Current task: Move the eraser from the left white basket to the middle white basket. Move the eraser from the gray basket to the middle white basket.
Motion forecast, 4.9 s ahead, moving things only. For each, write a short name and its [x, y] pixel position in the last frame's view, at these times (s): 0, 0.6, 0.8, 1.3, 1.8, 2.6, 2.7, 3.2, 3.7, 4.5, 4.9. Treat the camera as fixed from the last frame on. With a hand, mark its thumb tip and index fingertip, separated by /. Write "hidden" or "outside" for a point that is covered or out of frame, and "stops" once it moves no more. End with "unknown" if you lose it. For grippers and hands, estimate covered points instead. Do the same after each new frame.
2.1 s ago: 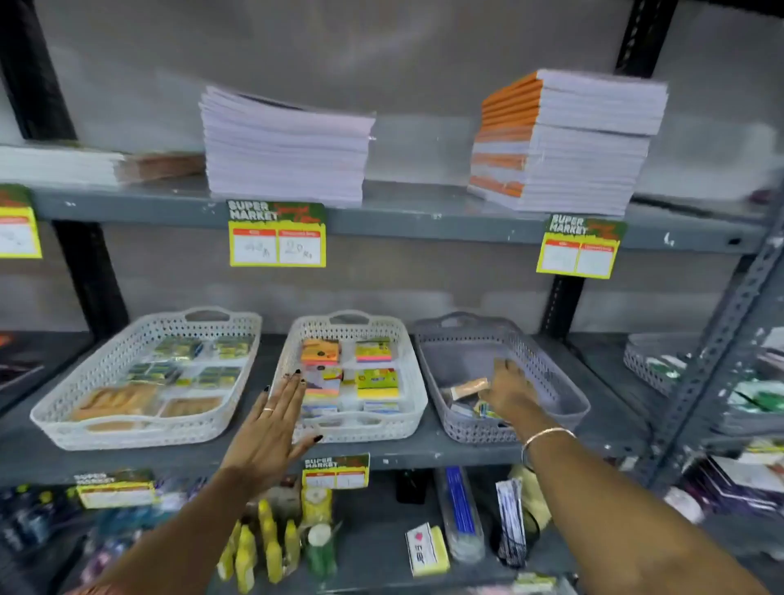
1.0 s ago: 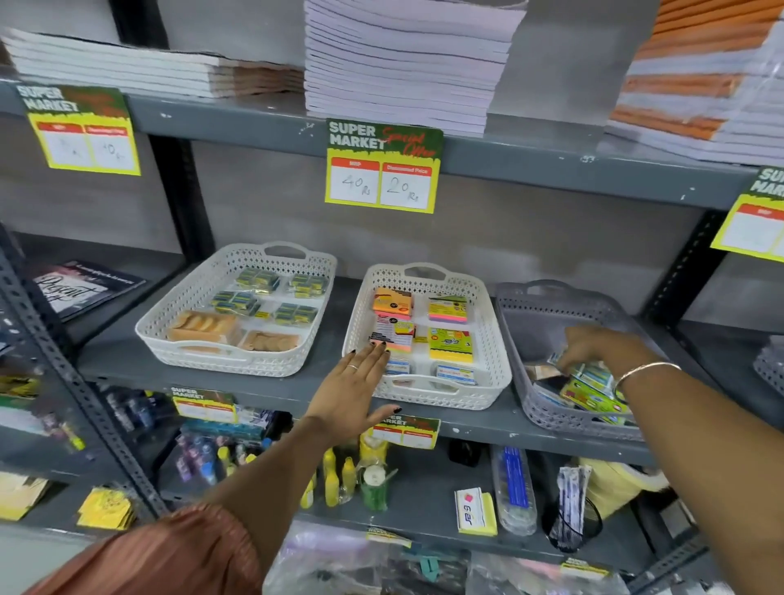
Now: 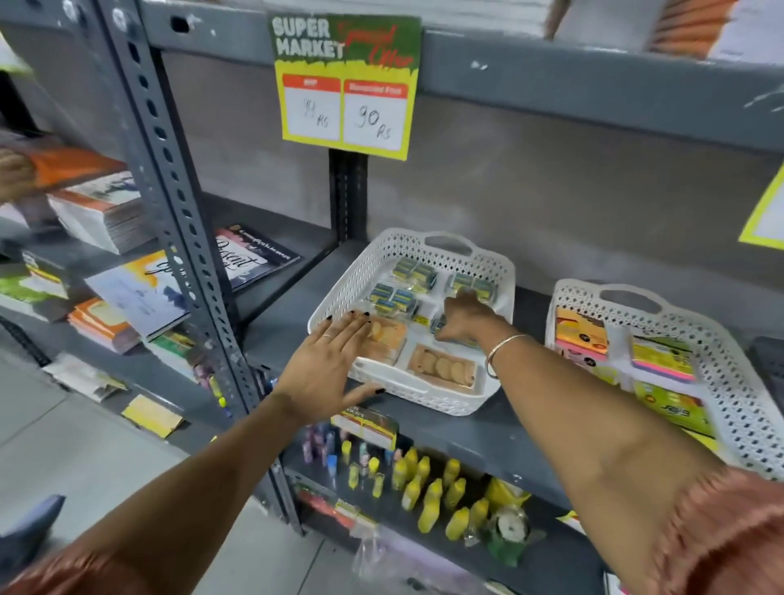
green and blue eraser pack: [439, 324] [466, 330] stops
yellow-green flat packet: outside outside outside outside outside outside outside [697, 416] [756, 445] stops
clear box with blue-white label, pinkish contents: outside outside outside outside outside outside outside outside outside outside [610, 410]
left hand: [386, 377]/[362, 325] [403, 371]/[374, 316] [523, 409]/[490, 337] [648, 502]/[601, 413] [652, 506]/[598, 417] [668, 469]/[622, 378] [669, 469]/[622, 384] [665, 458]/[610, 400] [670, 468]/[615, 397] [605, 468]/[559, 378] [575, 488]/[528, 398]
right hand: [437, 334]/[450, 318] [492, 296]/[498, 266] [625, 297]/[625, 269] outside outside outside outside [658, 428]/[658, 387] outside outside [612, 428]/[622, 395]

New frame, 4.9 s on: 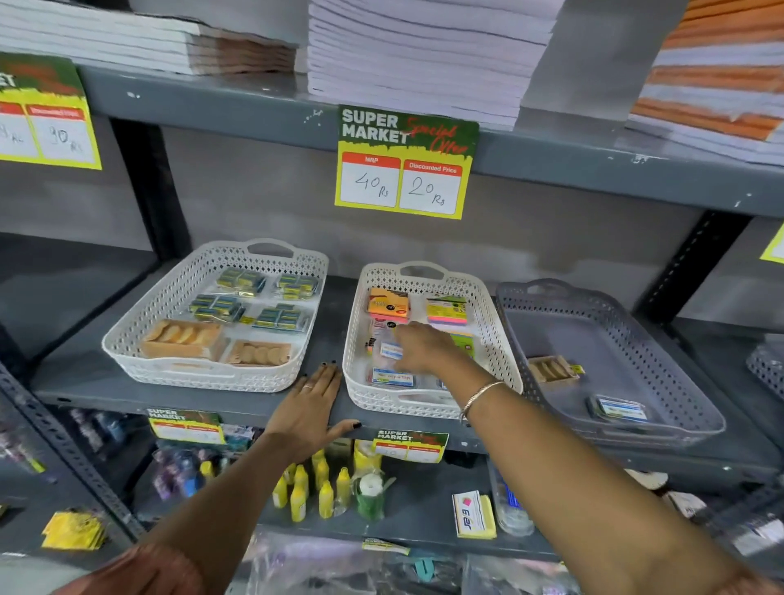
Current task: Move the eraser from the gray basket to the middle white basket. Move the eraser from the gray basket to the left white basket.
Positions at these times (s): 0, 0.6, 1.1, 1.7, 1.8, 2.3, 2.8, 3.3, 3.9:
clear box with blue-white label, greenish contents: [617, 409] [617, 409] hidden hidden hidden [454, 372] [468, 376] stops
tan eraser pack: [551, 369] [551, 369] [551, 369] [551, 369] [551, 369] [551, 369] [545, 368] [540, 367] [497, 298]
left hand: [360, 417]/[337, 362] [360, 417]/[336, 366] [361, 419]/[335, 371] [363, 416]/[336, 370] [362, 417]/[336, 370] [362, 420]/[337, 368] [360, 418]/[337, 368] [364, 416]/[337, 371] [352, 426]/[340, 382]
right hand: [392, 366]/[402, 341] [385, 362]/[401, 336] [589, 390]/[601, 384] [589, 380]/[604, 369] [577, 358]/[601, 344] [451, 380]/[456, 363] [500, 317]/[502, 306] [551, 374]/[543, 356] [494, 295]/[508, 287]

